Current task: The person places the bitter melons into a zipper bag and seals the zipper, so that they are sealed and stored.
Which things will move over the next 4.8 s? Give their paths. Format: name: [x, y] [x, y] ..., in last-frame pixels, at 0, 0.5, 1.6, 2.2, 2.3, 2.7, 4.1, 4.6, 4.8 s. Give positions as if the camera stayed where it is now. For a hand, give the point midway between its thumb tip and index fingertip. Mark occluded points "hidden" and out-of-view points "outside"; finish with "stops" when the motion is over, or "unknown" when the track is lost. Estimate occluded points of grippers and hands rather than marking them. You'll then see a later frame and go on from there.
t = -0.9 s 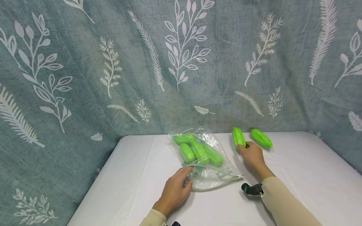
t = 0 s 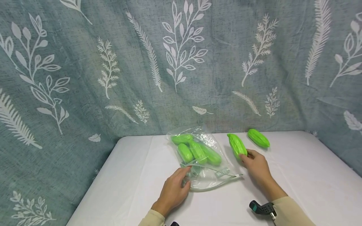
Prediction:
green bitter melon: [238, 147] [240, 152] [238, 159] [236, 162] [235, 162] [232, 164] [219, 181] [218, 181] [216, 181]
right hand: [244, 150] [247, 154] [247, 159] [246, 162] [245, 163] [242, 165] [232, 180] [229, 180] [226, 181]

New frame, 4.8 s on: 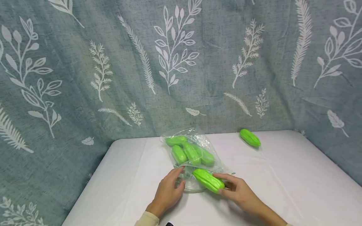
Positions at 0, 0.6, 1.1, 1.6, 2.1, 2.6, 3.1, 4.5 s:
green bitter melon: [209, 180] [207, 180] [206, 178] [200, 176] [200, 176] [197, 175] [196, 173] [193, 170]
right hand: [218, 179] [215, 179] [214, 178] [207, 176] stops

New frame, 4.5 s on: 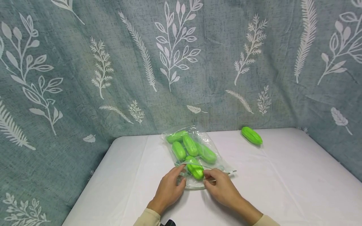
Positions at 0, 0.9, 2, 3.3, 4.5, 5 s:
right hand: [206, 174] [204, 176] [228, 158] [246, 153] [256, 153] [262, 147]

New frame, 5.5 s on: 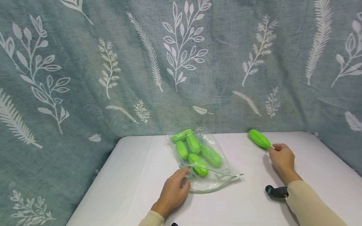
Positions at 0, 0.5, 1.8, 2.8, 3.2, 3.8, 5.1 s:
green bitter melon: [260, 139] [260, 139] [259, 139] [264, 144] [261, 144] [257, 148] [245, 162]
right hand: [273, 145] [270, 141] [269, 141] [273, 145] [271, 145] [265, 147] [253, 161]

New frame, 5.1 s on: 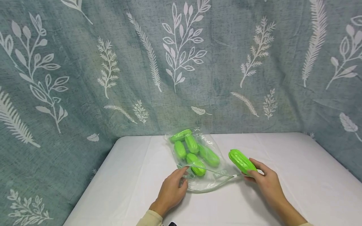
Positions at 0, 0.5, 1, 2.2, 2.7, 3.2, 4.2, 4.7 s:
green bitter melon: [243, 162] [237, 166] [225, 177] [218, 185] [218, 183] [219, 182] [216, 180] [214, 178]
right hand: [251, 161] [245, 165] [233, 174] [224, 183] [225, 182] [225, 182] [218, 182] [216, 180]

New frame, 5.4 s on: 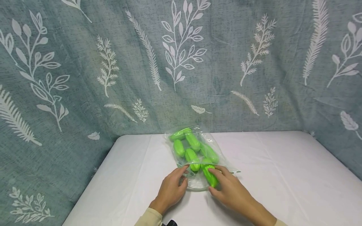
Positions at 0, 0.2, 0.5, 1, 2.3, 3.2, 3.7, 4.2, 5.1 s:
green bitter melon: [209, 172] [208, 172] [208, 171] [207, 171] [206, 165] [206, 160] [206, 157] [205, 155] [204, 154]
right hand: [211, 176] [210, 176] [209, 176] [207, 177] [208, 170] stops

